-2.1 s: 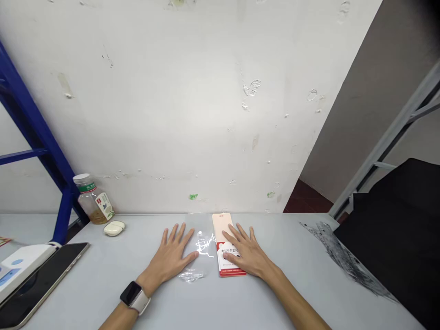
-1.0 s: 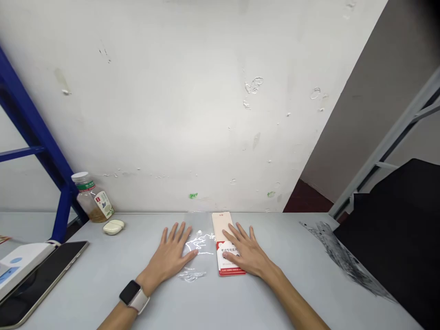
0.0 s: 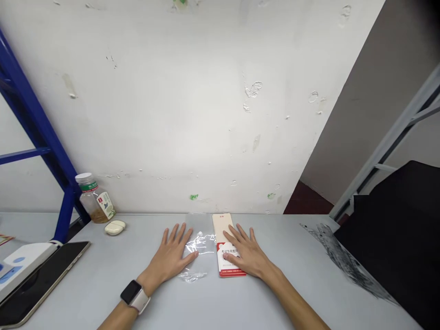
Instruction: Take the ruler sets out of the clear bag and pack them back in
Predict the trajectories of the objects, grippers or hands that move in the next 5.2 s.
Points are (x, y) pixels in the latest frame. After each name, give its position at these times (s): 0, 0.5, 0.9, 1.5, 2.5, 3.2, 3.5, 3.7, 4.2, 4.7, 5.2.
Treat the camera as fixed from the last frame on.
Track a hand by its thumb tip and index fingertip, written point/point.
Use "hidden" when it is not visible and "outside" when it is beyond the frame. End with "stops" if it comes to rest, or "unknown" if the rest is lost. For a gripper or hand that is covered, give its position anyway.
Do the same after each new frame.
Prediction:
red and cream ruler set card: (227, 245) (227, 245) (227, 245) (227, 245) (228, 244) (227, 246) (226, 254) (220, 256) (213, 262) (202, 263) (193, 248)
clear plastic bag: (198, 247) (198, 247) (198, 247) (198, 247) (199, 247) (198, 256) (201, 261) (200, 263) (195, 263) (200, 265) (193, 251)

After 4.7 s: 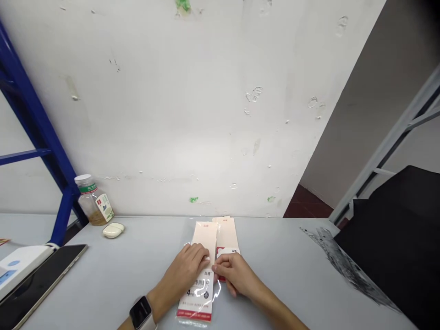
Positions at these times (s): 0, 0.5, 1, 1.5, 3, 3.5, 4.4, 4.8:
red and cream ruler set card: (201, 268) (193, 252) (166, 246) (164, 247) (164, 247) (164, 247) (164, 247) hidden
red and cream ruler set card: (228, 246) (228, 246) (228, 246) (229, 254) (220, 262) (210, 267) (200, 262) (166, 244)
clear plastic bag: (199, 270) (193, 255) (166, 248) (164, 248) (164, 248) (164, 248) (164, 248) hidden
clear plastic bag: hidden hidden (195, 252) (196, 254) (198, 268) (196, 270) (200, 264) (165, 247)
left hand: (207, 258)/(209, 263) (188, 236)/(186, 231) (164, 231)/(168, 228) (198, 251)/(203, 242) (202, 253)/(205, 256) (203, 255)/(207, 255) (194, 240)/(193, 236) (163, 227)/(165, 224)
right hand: (211, 266)/(216, 276) (221, 256)/(218, 258) (239, 251)/(229, 250) (233, 279)/(236, 259) (223, 259)/(225, 234) (216, 259)/(219, 253) (212, 259)/(212, 249) (231, 249)/(229, 241)

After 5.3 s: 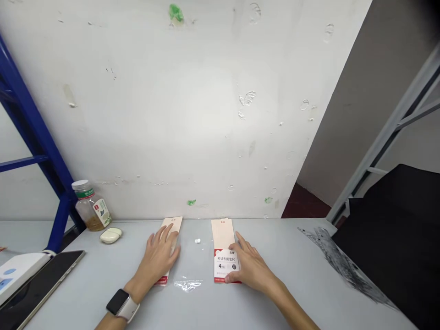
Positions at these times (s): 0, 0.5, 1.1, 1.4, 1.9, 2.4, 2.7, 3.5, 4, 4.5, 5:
red and cream ruler set card: (225, 249) (225, 250) (218, 264) (214, 264) (210, 265) (202, 269) (204, 267) (210, 255) (205, 257) (202, 256) (200, 259)
clear plastic bag: (192, 254) (192, 261) (194, 273) (192, 274) (193, 274) (190, 273) (191, 271) (197, 259) (202, 259) stops
left hand: (176, 245)/(178, 237) (197, 255)/(200, 248) (200, 255)/(200, 260) (201, 257)/(201, 263) (199, 257)/(200, 265) (199, 257)/(199, 264) (198, 253)/(199, 259) (198, 248)/(196, 238) (207, 254)/(204, 244) (202, 251)/(197, 238) (200, 251)/(194, 228)
right hand: (228, 284)/(229, 253) (232, 250)/(233, 232) (224, 259)/(226, 242) (224, 261)/(224, 242) (219, 259)/(221, 244) (213, 265)/(217, 249) (216, 265)/(219, 246) (222, 252)/(222, 243) (218, 255)/(225, 252) (218, 255)/(218, 257) (213, 258)/(216, 264)

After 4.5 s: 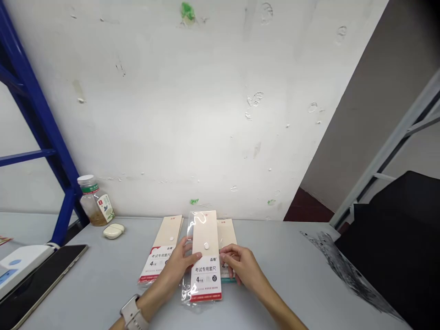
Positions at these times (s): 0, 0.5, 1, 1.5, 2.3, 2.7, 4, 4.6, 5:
red and cream ruler set card: (206, 255) (203, 258) (182, 249) (166, 246) (162, 246) (162, 246) (162, 246) hidden hidden
teal and cream ruler set card: (228, 240) (228, 240) (228, 240) (228, 251) (223, 266) (218, 262) (201, 260) (165, 249) (202, 250)
clear plastic bag: (202, 258) (203, 260) (184, 252) (166, 249) (162, 249) (162, 249) (162, 249) hidden hidden
clear plastic bag: hidden hidden hidden (191, 255) (193, 266) (196, 272) (201, 262) (164, 253) (202, 253)
left hand: (204, 250)/(199, 237) (202, 250)/(197, 227) (185, 238)/(191, 239) (172, 241)/(175, 237) (199, 254)/(201, 255) (202, 255)/(203, 261) (195, 243)/(193, 240) (165, 235)/(163, 231) (195, 253)/(196, 241)
right hand: (220, 255)/(219, 257) (215, 258)/(218, 264) (217, 258)/(214, 260) (234, 281)/(234, 255) (227, 262)/(227, 243) (224, 258)/(223, 248) (213, 256)/(209, 249) (217, 258)/(213, 255) (223, 250)/(220, 241)

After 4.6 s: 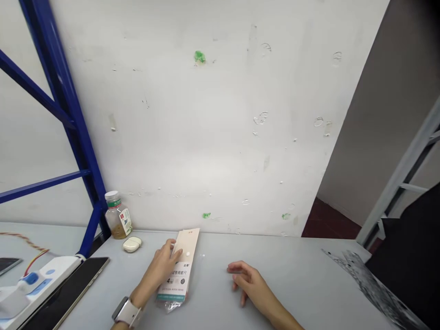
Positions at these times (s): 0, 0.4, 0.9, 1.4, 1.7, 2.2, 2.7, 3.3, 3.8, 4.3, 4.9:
teal and cream ruler set card: (180, 263) (217, 265) (223, 264) stops
clear plastic bag: (179, 267) (217, 269) (223, 268) stops
left hand: (180, 248)/(178, 244) (210, 269)/(210, 256) (212, 273)/(214, 259) (213, 278)/(214, 252) (212, 280)/(214, 254) (210, 275)/(214, 253) stops
right hand: (233, 275)/(228, 272) (238, 267)/(235, 257) (242, 268)/(238, 257) (239, 273)/(239, 249) unknown

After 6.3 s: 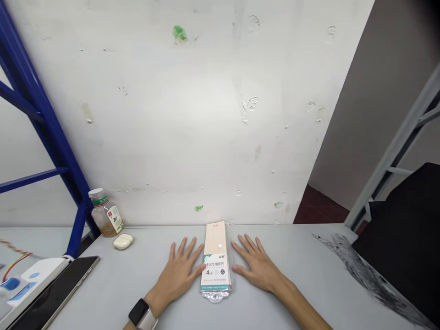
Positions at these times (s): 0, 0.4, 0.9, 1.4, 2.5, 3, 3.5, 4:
teal and cream ruler set card: (216, 255) (216, 255) (216, 255) (216, 255) (217, 263) (233, 256) (251, 255) (249, 252)
clear plastic bag: (216, 258) (216, 258) (216, 258) (216, 258) (217, 266) (204, 261) (181, 259) hidden

